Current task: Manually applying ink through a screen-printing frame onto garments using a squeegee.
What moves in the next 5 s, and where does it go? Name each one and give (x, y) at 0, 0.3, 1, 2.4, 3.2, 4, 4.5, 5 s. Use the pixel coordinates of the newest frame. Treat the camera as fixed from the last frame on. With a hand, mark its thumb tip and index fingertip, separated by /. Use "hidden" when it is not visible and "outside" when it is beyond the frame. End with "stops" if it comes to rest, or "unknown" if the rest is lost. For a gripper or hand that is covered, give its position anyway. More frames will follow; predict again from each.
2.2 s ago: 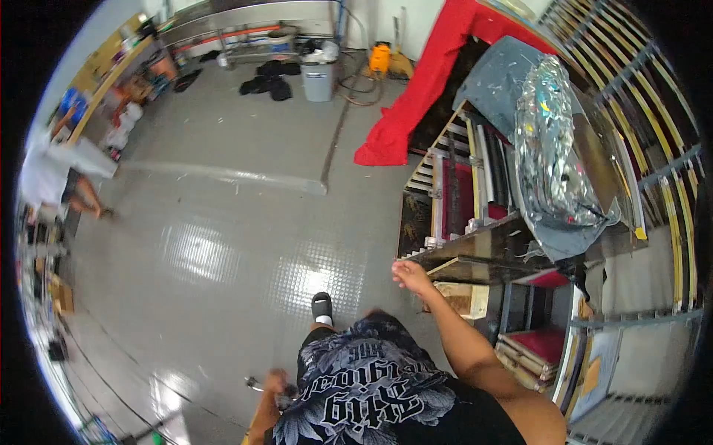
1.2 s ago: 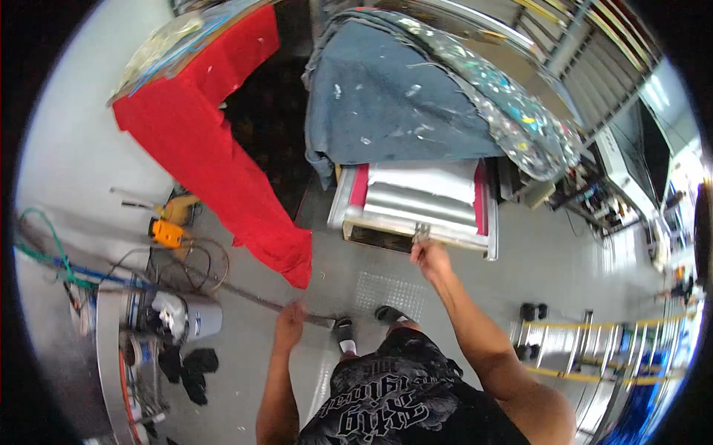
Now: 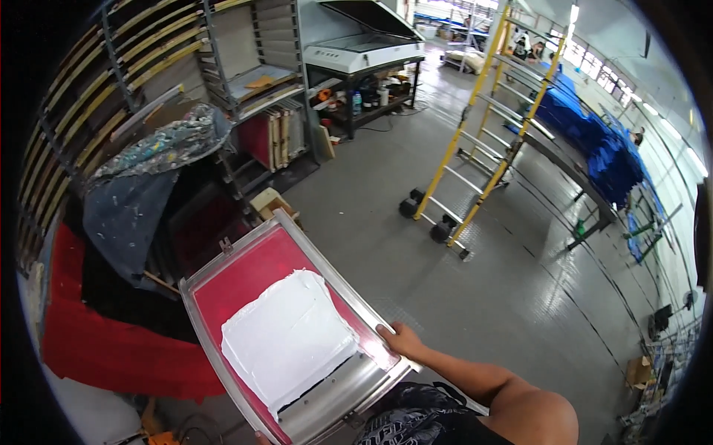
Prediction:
aluminium screen-printing frame with red mesh: (292, 332) (350, 302) (378, 128) (466, 56) (527, 55) (573, 81) (588, 98) (600, 110)
metal-handled squeegee: (332, 400) (371, 368) (379, 186) (451, 68) (524, 64) (572, 89) (586, 105) (595, 117)
left hand: (256, 431)/(263, 429) (275, 387)/(283, 389) (300, 173)/(303, 187) (427, 50)/(426, 57) (516, 50)/(518, 56) (573, 80)/(574, 86) (589, 102)/(590, 105) (590, 106)/(590, 111)
right hand: (377, 326)/(389, 329) (440, 312)/(444, 320) (447, 169)/(444, 182) (487, 82)/(484, 87) (545, 72)/(541, 77) (579, 86)/(578, 95) (591, 102)/(591, 108) (610, 126)/(609, 129)

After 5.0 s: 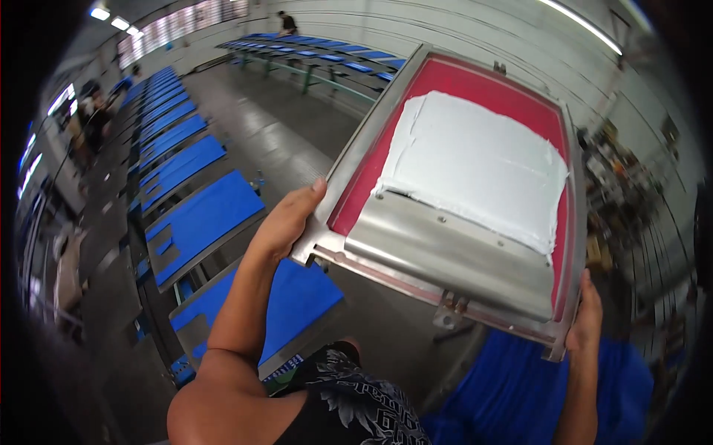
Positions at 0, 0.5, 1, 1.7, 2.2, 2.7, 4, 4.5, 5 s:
aluminium screen-printing frame with red mesh: (462, 178) (365, 148) (309, 222) (324, 268) (332, 274) (337, 269) (331, 276) (339, 258) (339, 258)
metal-handled squeegee: (451, 254) (394, 214) (394, 233) (405, 235) (404, 239) (406, 236) (317, 212) (310, 272) (384, 233)
left hand: (320, 177)/(342, 197) (295, 229)/(301, 230) (382, 319)/(377, 321) (446, 314)/(440, 318) (445, 321)/(443, 326) (445, 314)/(443, 317) (442, 219)/(444, 231) (380, 267)/(365, 287) (425, 273)/(412, 275)
right hand: (586, 273)/(573, 274) (474, 174)/(470, 178) (382, 159)/(379, 163) (349, 170)/(342, 176) (351, 175)/(340, 177) (350, 173)/(341, 176) (349, 187)/(332, 194) (305, 247)/(293, 256) (361, 184)/(354, 195)

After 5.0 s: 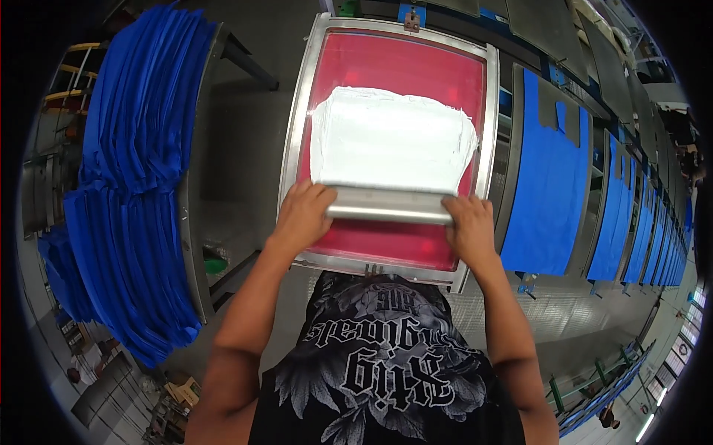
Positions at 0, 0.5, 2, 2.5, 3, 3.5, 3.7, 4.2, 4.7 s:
aluminium screen-printing frame with red mesh: (392, 147) (392, 147) (392, 147) (392, 147) (392, 147) (385, 161) (388, 161) (389, 153) (392, 153)
metal-handled squeegee: (389, 205) (384, 234) (402, 129) (404, 123) (407, 90) (398, 84) (402, 80) (388, 230) (390, 216)
left hand: (326, 215)/(331, 197) (326, 239)/(333, 221) (347, 124)/(348, 114) (355, 122)/(352, 110) (363, 282)/(349, 283) (381, 291)/(376, 304) (382, 291)/(379, 306) (381, 286)/(377, 300) (371, 276)/(367, 290)
right hand: (456, 225)/(448, 206) (446, 251)/(438, 233) (473, 151)/(460, 136) (469, 148)/(460, 133) (475, 115)/(466, 92) (451, 99)/(434, 80) (454, 97)/(436, 76) (428, 249)/(415, 230) (454, 239)/(455, 219)

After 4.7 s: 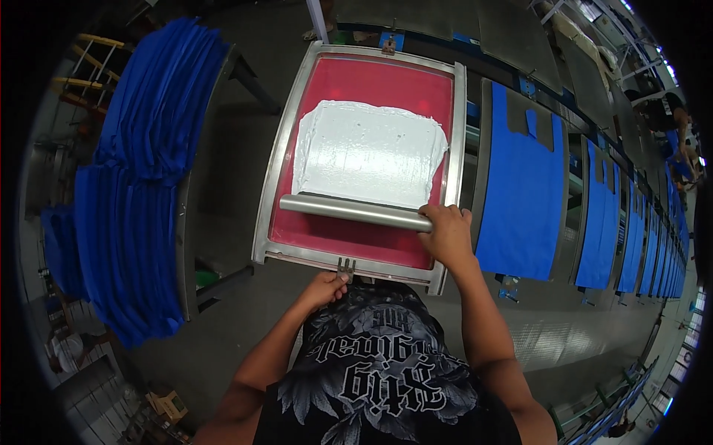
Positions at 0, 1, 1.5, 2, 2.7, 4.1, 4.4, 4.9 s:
aluminium screen-printing frame with red mesh: (368, 158) (461, 163) (521, 200) (516, 205) (518, 197) stops
metal-handled squeegee: (363, 211) (461, 216) (523, 236) (521, 224) (518, 236) (519, 261) (531, 179) (532, 179)
left hand: (348, 275)/(344, 291) (334, 198)/(333, 188) (447, 230)/(436, 219) (446, 219)/(433, 210) (451, 225)/(431, 213) (479, 262)/(490, 247) (498, 177)/(498, 167) (503, 171)/(500, 161)
right hand: (424, 234)/(425, 214) (518, 245)/(524, 230) (561, 255)/(564, 243) (560, 242)/(561, 233) (558, 251)/(561, 239) (551, 271)/(547, 258) (563, 202)/(558, 191) (564, 202)/(558, 189)

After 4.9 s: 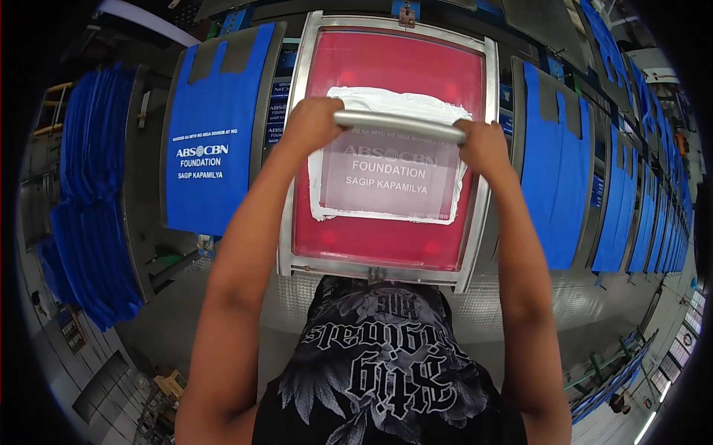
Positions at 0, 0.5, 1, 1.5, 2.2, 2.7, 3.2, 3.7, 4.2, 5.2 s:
aluminium screen-printing frame with red mesh: (390, 150) (390, 150) (390, 150) (390, 150) (387, 159) (386, 147) (378, 155) (403, 154) (402, 158) (408, 156)
metal-handled squeegee: (398, 127) (401, 127) (397, 144) (394, 87) (381, 125) (384, 221) (386, 185) (408, 191) (409, 190) (412, 211)
left hand: (343, 126)/(338, 115) (348, 126)/(341, 117) (342, 145)/(338, 134) (362, 274)/(348, 273) (383, 300)/(380, 313) (377, 277)/(371, 291) (266, 200)/(256, 198) (296, 197)/(297, 186) (303, 191)/(302, 183) (344, 207)/(332, 179)
right hand: (468, 153)/(458, 134) (469, 149)/(459, 134) (465, 165)/(455, 149) (467, 110)/(457, 88) (447, 147)/(424, 122) (449, 237)/(444, 217) (452, 201)/(454, 191) (468, 216)/(474, 206) (467, 211)/(473, 201) (476, 230)/(477, 214)

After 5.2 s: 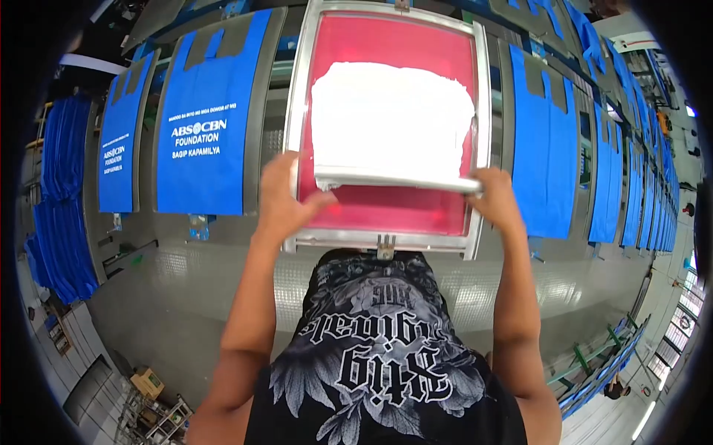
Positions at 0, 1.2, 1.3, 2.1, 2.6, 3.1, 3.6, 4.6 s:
metal-handled squeegee: (399, 181) (388, 193) (389, 142) (389, 163) (391, 133) (396, 82) (383, 69) (385, 186)
left hand: (321, 181)/(303, 149) (320, 202)/(331, 187) (326, 147)/(330, 135) (320, 164)/(321, 153) (328, 135)/(325, 127) (346, 90)/(336, 74) (382, 264)/(377, 271) (384, 248)/(376, 268)
right hand: (473, 193)/(472, 175) (456, 203)/(446, 185) (459, 159)/(448, 142) (465, 174)/(452, 161) (464, 147)/(452, 133) (464, 101)/(452, 90) (455, 80)/(440, 64) (445, 198)/(441, 177)

